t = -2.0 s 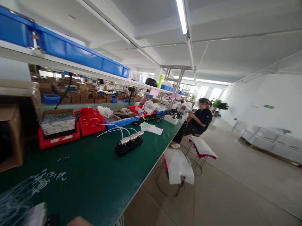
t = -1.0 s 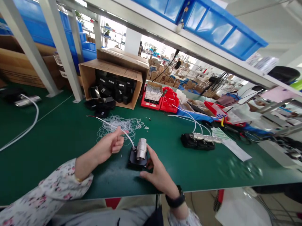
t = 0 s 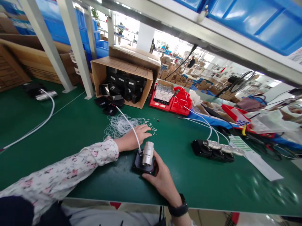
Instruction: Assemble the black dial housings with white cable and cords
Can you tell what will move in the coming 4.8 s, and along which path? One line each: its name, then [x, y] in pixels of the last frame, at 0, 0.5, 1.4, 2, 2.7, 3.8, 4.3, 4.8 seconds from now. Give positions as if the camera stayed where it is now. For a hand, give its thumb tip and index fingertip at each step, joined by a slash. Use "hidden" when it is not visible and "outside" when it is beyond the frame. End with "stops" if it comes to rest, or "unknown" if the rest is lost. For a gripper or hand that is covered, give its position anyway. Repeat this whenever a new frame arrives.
left hand: [143, 138]/[151, 137] [126, 158]/[126, 162] [137, 173]/[135, 175] [135, 168]/[130, 166] [134, 133]/[139, 132] [131, 141]/[134, 142] unknown
right hand: [145, 175]/[151, 151] [142, 178]/[150, 150] [142, 179]/[151, 151] [142, 180]/[151, 150] [143, 176]/[149, 151] [131, 170]/[151, 156] unknown

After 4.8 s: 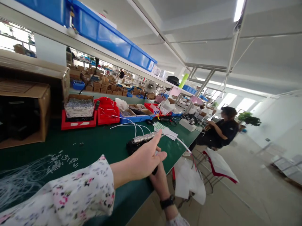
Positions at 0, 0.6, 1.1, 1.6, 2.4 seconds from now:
black dial housing with metal cylinder and white cable: hidden [168, 138] [158, 133] stops
row of black housings with metal cylinders: [139, 143] [139, 143] [141, 142] [143, 139] [144, 138]
left hand: [164, 149]/[161, 131] [136, 152]/[128, 140] [136, 147]/[129, 137] [149, 137]/[146, 135] [146, 137]/[142, 136]

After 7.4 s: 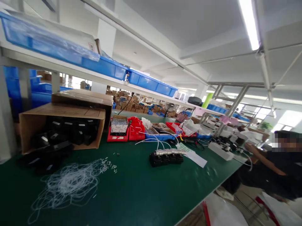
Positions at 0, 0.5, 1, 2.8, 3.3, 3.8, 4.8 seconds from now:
black dial housing with metal cylinder and white cable: hidden hidden outside hidden outside [68, 223] [70, 198]
thin white cord loop: hidden hidden hidden [94, 162] [92, 159] [94, 169] [140, 193]

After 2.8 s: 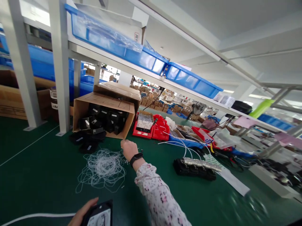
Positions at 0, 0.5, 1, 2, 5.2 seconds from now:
black dial housing with metal cylinder and white cable: hidden [96, 223] [107, 214] [108, 187] [138, 201]
thin white cord loop: [124, 154] [123, 151] [128, 164] [165, 201] [141, 196]
right hand: [120, 144]/[121, 146] [120, 142]/[121, 144] [127, 155]/[130, 155] [182, 186]/[181, 185] [145, 188]/[145, 185]

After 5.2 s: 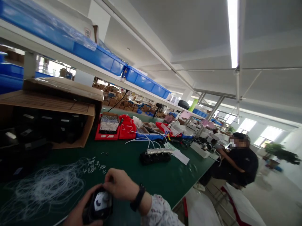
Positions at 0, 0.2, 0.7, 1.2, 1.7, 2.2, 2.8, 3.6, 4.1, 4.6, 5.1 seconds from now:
black dial housing with metal cylinder and white cable: [100, 205] [102, 200] [100, 201] [100, 199] [101, 200] [100, 200] [100, 201] [99, 202] [102, 203] [103, 200] [103, 199]
thin white cord loop: [102, 198] [104, 196] [102, 199] [100, 201] [104, 198] [103, 198] [103, 198] [102, 201] [103, 204] [104, 201] [104, 199]
left hand: [100, 214]/[101, 186] [98, 219]/[99, 182] [100, 221]/[97, 182] [100, 219]/[98, 181] [102, 222]/[93, 181] [102, 220]/[91, 178] [101, 220]/[94, 196] [99, 220]/[100, 188] [99, 217]/[100, 190] [97, 184]/[98, 186] [93, 209]/[100, 181]
right hand: [107, 187]/[106, 184] [107, 183]/[106, 184] [106, 184]/[102, 179] [108, 211]/[105, 216] [110, 190]/[108, 184] [102, 183]/[101, 187] [99, 184]/[100, 187] [102, 182]/[106, 186] [110, 185]/[108, 191] [111, 192]/[108, 193] [109, 207]/[110, 189]

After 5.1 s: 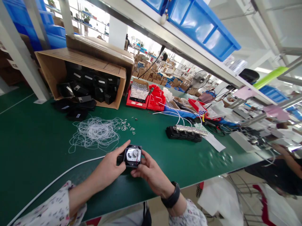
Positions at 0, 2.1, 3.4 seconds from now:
black dial housing with metal cylinder and white cable: [133, 156] hidden [126, 154]
black square cover: hidden [157, 151] [136, 156]
right hand: [137, 165]/[138, 150] [157, 137]/[159, 147] [135, 160]/[132, 158]

